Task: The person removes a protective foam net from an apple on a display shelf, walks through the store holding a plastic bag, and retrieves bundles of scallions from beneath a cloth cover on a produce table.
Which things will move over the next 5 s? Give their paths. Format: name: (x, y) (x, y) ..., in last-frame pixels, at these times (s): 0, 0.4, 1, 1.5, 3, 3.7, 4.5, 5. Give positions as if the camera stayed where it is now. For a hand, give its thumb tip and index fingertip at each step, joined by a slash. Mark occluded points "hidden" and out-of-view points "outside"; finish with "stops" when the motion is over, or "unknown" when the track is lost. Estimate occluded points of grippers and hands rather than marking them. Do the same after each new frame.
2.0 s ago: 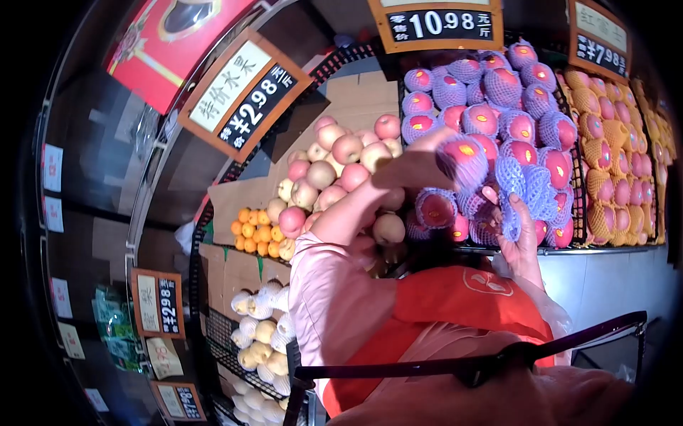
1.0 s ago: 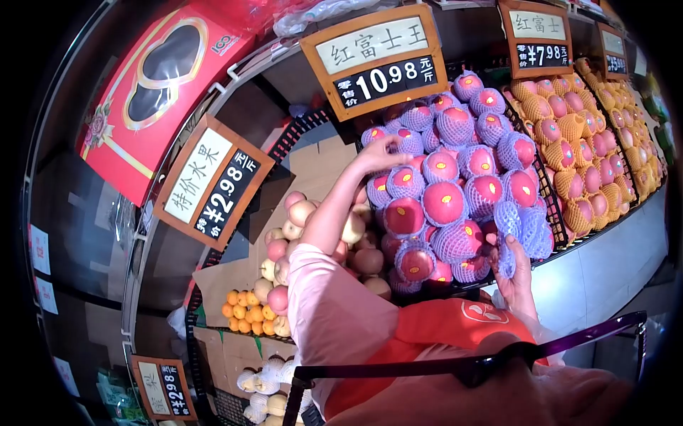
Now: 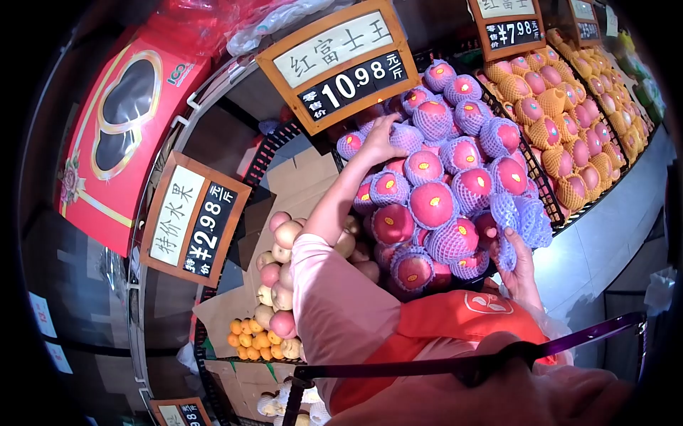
bunch of purple foam nets: (519, 224) (522, 228) (522, 227) (522, 228) (533, 229) (515, 226) (535, 236) (558, 230)
left hand: (406, 153)/(399, 118) (400, 135)/(384, 136) (392, 129)/(382, 126) (405, 152)/(419, 131) (403, 111)/(396, 94) (362, 178)/(376, 144) (414, 131)/(414, 105) (443, 83)/(438, 60)
right hand: (509, 229)/(502, 224) (512, 232)/(507, 226) (511, 232)/(507, 224) (512, 232)/(507, 227) (522, 232)/(516, 229) (504, 232)/(496, 226) (526, 240)/(518, 237) (549, 234)/(543, 228)

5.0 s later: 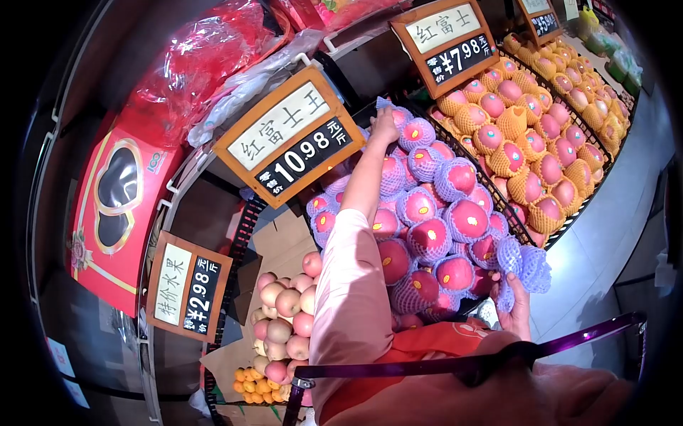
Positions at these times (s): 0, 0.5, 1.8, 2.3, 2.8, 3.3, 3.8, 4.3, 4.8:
bunch of purple foam nets: (522, 267) (515, 260) (501, 271) (506, 273) (521, 263) (487, 298) (533, 347) (590, 380) (610, 387)
clear plastic bag: hidden hidden hidden (553, 330) (540, 366) (523, 402) outside outside outside
red apple in purple net: (396, 119) (388, 123) (351, 170) (349, 170) (352, 174) (349, 176) (349, 176) hidden hidden
left hand: (395, 132)/(388, 107) (396, 137)/(382, 113) (345, 188)/(345, 155) (354, 181)/(343, 158) (356, 194)/(344, 173) (339, 245)/(340, 235) outside/(346, 387) unknown
right hand: (510, 274)/(505, 268) (504, 266)/(499, 260) (490, 279)/(486, 272) (494, 282)/(489, 274) (508, 272)/(502, 264) (474, 307)/(472, 301) (522, 352)/(518, 345) (585, 383)/(583, 375) (609, 382)/(610, 378)

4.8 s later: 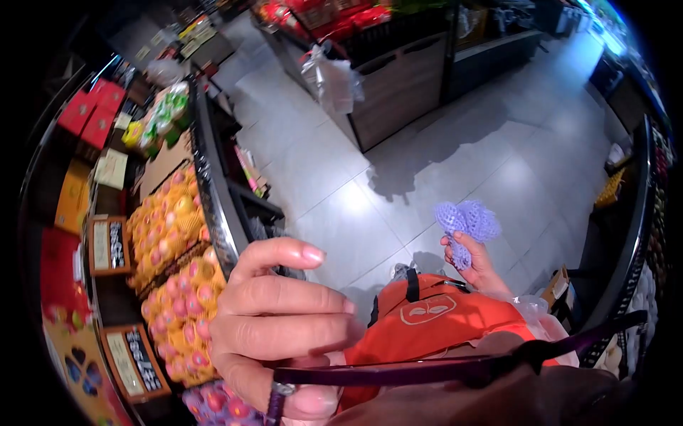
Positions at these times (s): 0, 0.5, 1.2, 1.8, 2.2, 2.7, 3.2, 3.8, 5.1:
bunch of purple foam nets: (466, 224) (496, 177) (552, 111) (563, 79) (568, 56) (554, 30) (558, 32) (576, 43) (596, 43)
clear plastic bag: (534, 311) (537, 258) (582, 155) hidden hidden hidden (566, 37) (553, 25) (586, 38)
left hand: (330, 386)/(351, 364) (426, 56)/(419, 69) (535, 11)/(541, 3) (555, 33)/(560, 34) (538, 46)/(539, 47) (533, 30)/(533, 31) (564, 38)/(565, 36) (547, 18)/(545, 18) (584, 34)/(583, 33)
right hand: (455, 234)/(451, 228) (487, 181)/(483, 180) (547, 110)/(542, 111) (558, 77)/(556, 78) (565, 54)/(563, 55) (551, 29)/(549, 30) (555, 31)/(554, 31) (573, 40)/(573, 42) (593, 41)/(594, 42)

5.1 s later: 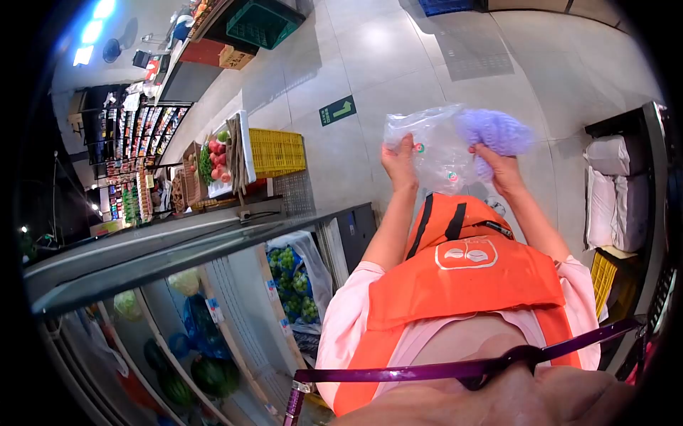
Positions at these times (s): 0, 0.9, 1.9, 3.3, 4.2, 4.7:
bunch of purple foam nets: (495, 133) outside hidden hidden hidden hidden
clear plastic bag: (432, 147) outside hidden hidden hidden hidden
left hand: (409, 135)/(400, 131) outside unknown
right hand: (478, 146)/(479, 134) (507, 1)/(507, 3) unknown

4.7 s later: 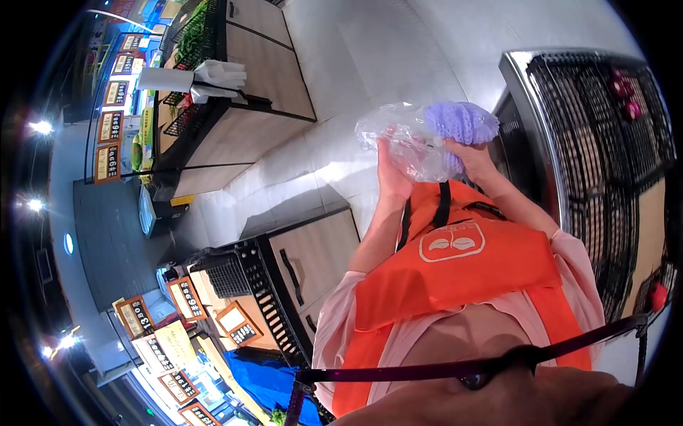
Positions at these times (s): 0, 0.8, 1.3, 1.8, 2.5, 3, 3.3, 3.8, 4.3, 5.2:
bunch of purple foam nets: (460, 125) outside outside outside hidden hidden hidden hidden hidden hidden
clear plastic bag: (403, 142) outside outside outside hidden hidden hidden outside outside hidden
left hand: (382, 140)/(400, 128) outside outside outside unknown
right hand: (446, 141)/(448, 127) outside outside outside unknown

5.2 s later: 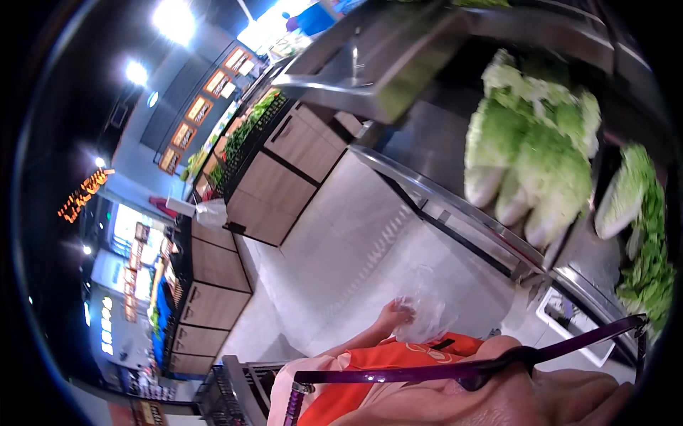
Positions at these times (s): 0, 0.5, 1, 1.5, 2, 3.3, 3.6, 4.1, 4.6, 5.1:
clear plastic bag: (425, 309) (315, 239) (279, 202) (250, 208) (231, 240) (192, 317) (179, 329) (174, 341) (173, 355) (175, 357)
left hand: (408, 315)/(409, 297) (303, 260)/(300, 244) (272, 218)/(270, 206) (243, 223)/(240, 217) (228, 247)/(226, 241) (182, 315)/(183, 315) (172, 332)/(173, 332) (169, 345)/(169, 346) (169, 361)/(170, 368) (177, 357)/(177, 358)
right hand: (471, 339)/(475, 327) (475, 277)/(477, 279) (388, 242)/(389, 247) (348, 228)/(358, 229) (235, 229)/(239, 231) (199, 310)/(204, 309) (185, 318)/(187, 319) (178, 335)/(178, 339) (173, 347)/(173, 347) (174, 357)/(176, 357)

